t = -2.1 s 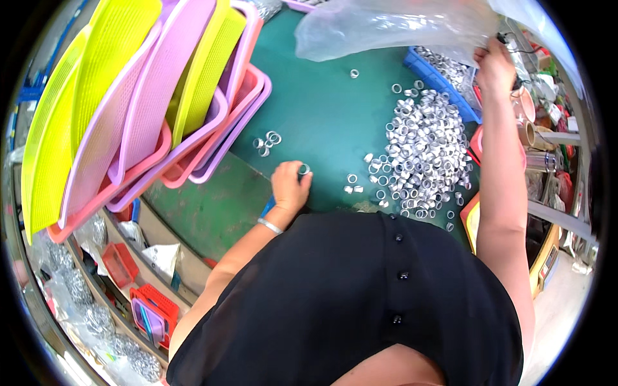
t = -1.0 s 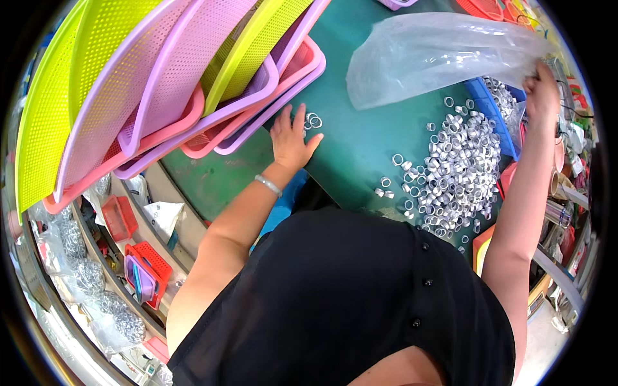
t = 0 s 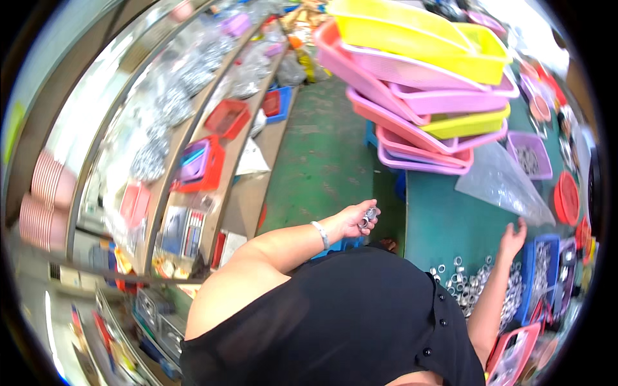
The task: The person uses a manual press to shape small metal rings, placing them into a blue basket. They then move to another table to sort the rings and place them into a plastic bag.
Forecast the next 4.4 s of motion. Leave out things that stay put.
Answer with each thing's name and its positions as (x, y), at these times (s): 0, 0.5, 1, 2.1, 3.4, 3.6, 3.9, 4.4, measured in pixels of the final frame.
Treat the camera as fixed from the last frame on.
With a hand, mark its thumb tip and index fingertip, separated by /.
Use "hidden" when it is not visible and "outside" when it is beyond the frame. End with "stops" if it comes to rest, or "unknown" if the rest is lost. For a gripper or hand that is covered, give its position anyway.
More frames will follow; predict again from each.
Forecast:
handful of metal rings: (368, 218) (310, 193) (221, 124) (176, 105) (180, 103) (184, 95) (199, 76) (225, 48)
small metal eye fitting: hidden hidden hidden (182, 118) (185, 118) (189, 108) (200, 90) (224, 63)
left hand: (376, 200)/(379, 212) (312, 172)/(326, 178) (227, 121)/(238, 114) (172, 117)/(182, 104) (182, 113)/(190, 103) (187, 104)/(192, 95) (200, 87)/(205, 80) (222, 62)/(227, 55)
right hand: (510, 225)/(519, 219) (416, 219)/(414, 210) (263, 116)/(260, 113) (190, 100)/(185, 100) (192, 103)/(193, 104) (194, 98)/(189, 96) (209, 86)/(203, 84) (232, 54)/(225, 52)

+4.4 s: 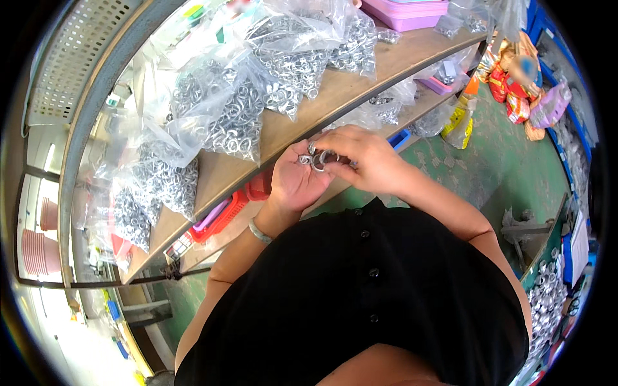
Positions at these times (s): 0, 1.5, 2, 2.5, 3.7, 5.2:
handful of metal rings: (319, 158) (271, 153) (264, 162) (264, 162) (273, 133) hidden
small metal eye fitting: (304, 159) (260, 158) (254, 167) (254, 168) (263, 129) hidden
small clear bag of metal rings: (281, 95) (279, 92) (276, 92) (272, 92) (248, 90) (283, 93)
left hand: (304, 143)/(328, 137) (252, 141)/(271, 137) (247, 152)/(266, 146) (247, 152)/(266, 144) (257, 114)/(276, 110) (253, 51)/(254, 54)
right hand: (332, 167)/(320, 147) (249, 59)/(248, 49) (249, 45)/(256, 47) (240, 29)/(247, 28) (265, 97)/(271, 98) (243, 59)/(234, 60)

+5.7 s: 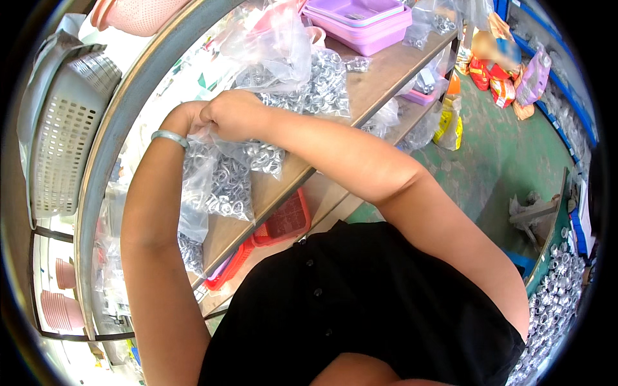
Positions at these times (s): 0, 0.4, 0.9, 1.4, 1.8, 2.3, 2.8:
small metal eye fitting: hidden hidden (307, 150) (314, 156) (325, 157) (350, 66) hidden
small clear bag of metal rings: (263, 154) (251, 149) (260, 152) (268, 165) stops
large clear bag of metal fittings: (280, 85) (280, 85) (280, 85) (280, 85) (280, 85) (280, 85) (268, 101)
left hand: (226, 120)/(229, 124) (227, 115)/(225, 131) (214, 119)/(215, 126) (261, 148)/(259, 128) (258, 161)/(258, 145) (258, 109)/(256, 54) (217, 76)/(208, 79)
right hand: (215, 128)/(209, 127) (268, 162)/(251, 141) (315, 153)/(291, 131) (325, 149)/(299, 146) (333, 150)/(315, 159) (347, 74)/(336, 54) (290, 29)/(278, 6)

